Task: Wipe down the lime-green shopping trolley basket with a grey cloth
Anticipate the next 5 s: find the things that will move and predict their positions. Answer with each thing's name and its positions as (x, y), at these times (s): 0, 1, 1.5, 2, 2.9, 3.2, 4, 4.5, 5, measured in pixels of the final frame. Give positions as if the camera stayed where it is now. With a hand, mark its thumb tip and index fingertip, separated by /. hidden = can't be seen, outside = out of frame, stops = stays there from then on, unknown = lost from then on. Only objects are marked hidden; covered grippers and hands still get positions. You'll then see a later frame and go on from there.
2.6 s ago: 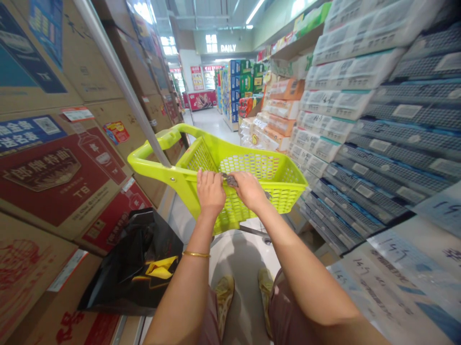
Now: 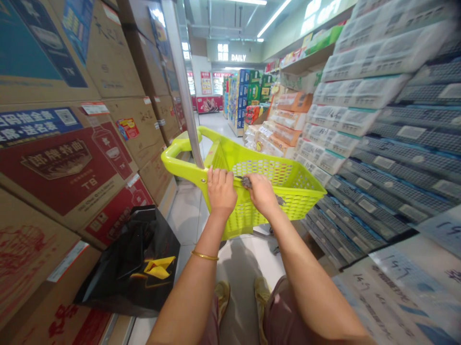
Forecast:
grey cloth: (246, 182) (239, 179) (242, 180) (249, 181) (250, 180) (240, 179) (241, 179) (234, 178) (235, 175)
right hand: (250, 186)/(242, 177) (242, 182)/(236, 174) (245, 185)/(238, 175) (249, 185)/(245, 176) (252, 185)/(246, 175) (242, 183)/(237, 174) (242, 184)/(236, 174) (234, 181)/(230, 172) (233, 177)/(230, 170)

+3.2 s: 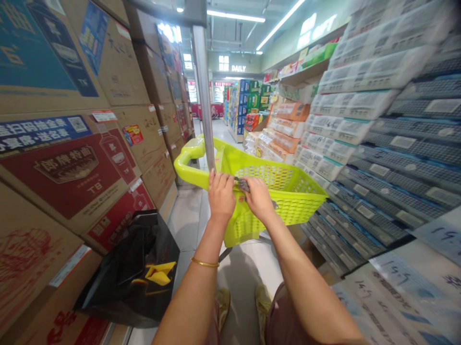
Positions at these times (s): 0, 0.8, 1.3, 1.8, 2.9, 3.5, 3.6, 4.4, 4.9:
right hand: (244, 189)/(239, 179) (244, 189)/(239, 179) (237, 187)/(233, 177) (236, 183)/(233, 176) (238, 187)/(233, 178) (246, 190)/(240, 180) (239, 188)/(232, 179) (247, 190)/(241, 182) (248, 194)/(243, 185)

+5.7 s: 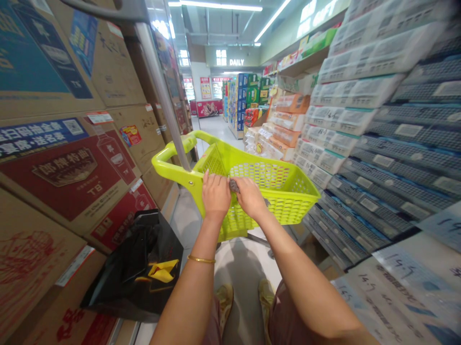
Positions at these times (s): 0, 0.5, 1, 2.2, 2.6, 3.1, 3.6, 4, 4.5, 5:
lime-green shopping trolley: (239, 183) (242, 183) (240, 183) (242, 184) (239, 183) (239, 184) (232, 182) stops
grey cloth: (233, 185) (246, 187) (238, 186) (244, 187) (240, 185) (241, 190) (252, 193) (238, 190) (250, 192) (233, 190)
right hand: (237, 189)/(230, 180) (247, 190)/(241, 181) (243, 191)/(236, 181) (248, 191)/(241, 182) (243, 191)/(236, 181) (246, 196)/(239, 186) (255, 196)/(249, 188) (243, 194)/(237, 186) (252, 196)/(247, 188) (236, 192)/(231, 186)

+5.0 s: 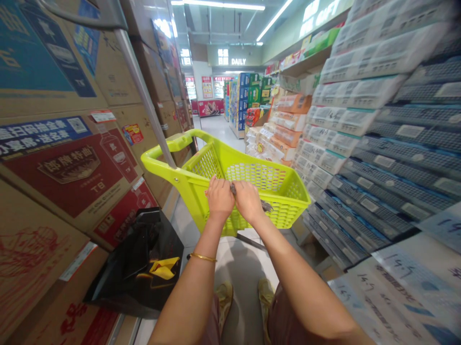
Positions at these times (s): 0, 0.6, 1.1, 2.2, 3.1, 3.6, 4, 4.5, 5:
grey cloth: (233, 189) (247, 191) (237, 189) (247, 192) (256, 193) (244, 192) (256, 194) (244, 191) (254, 193)
left hand: (228, 186)/(231, 190) (229, 186)/(232, 190) (229, 186)/(231, 190) (230, 186)/(233, 190) (240, 189)/(241, 193) stops
right hand: (237, 191)/(231, 185) (252, 196)/(245, 187) (243, 194)/(235, 185) (251, 196)/(245, 187) (262, 197)/(256, 189) (250, 196)/(241, 187) (260, 197)/(255, 190) (250, 196)/(242, 187) (257, 196)/(254, 192)

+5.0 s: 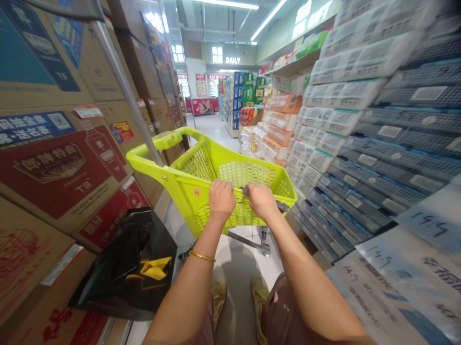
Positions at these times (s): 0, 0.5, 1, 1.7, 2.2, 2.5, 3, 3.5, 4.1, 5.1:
grey cloth: (246, 191) (242, 191) (234, 190) (245, 191) (242, 191) (255, 193) (240, 191) (250, 192) (252, 192) (253, 189)
right hand: (249, 194)/(246, 190) (245, 195)/(240, 188) (239, 193)/(233, 186) (249, 196)/(244, 188) (247, 195)/(241, 189) (254, 197)/(251, 189) (244, 195)/(237, 187) (251, 195)/(247, 190) (251, 197)/(248, 189) (258, 194)/(250, 187)

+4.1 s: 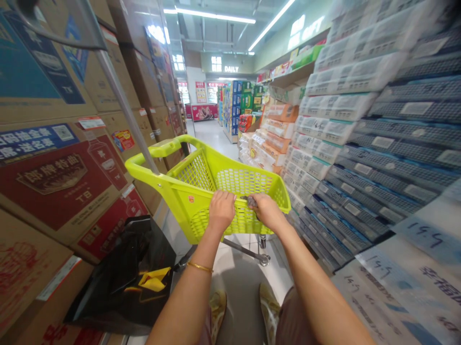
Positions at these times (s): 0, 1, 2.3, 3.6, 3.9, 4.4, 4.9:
grey cloth: (251, 201) (253, 198) (247, 198) (262, 201) (248, 198) (259, 201) (249, 197)
left hand: (235, 198)/(234, 202) (236, 195)/(237, 199) (244, 198)/(246, 197) stops
right hand: (251, 206)/(248, 198) (258, 203)/(250, 195) (251, 203)/(246, 195) (271, 204)/(267, 204) (253, 201)/(249, 196) (264, 204)/(262, 203) (252, 200)/(248, 195)

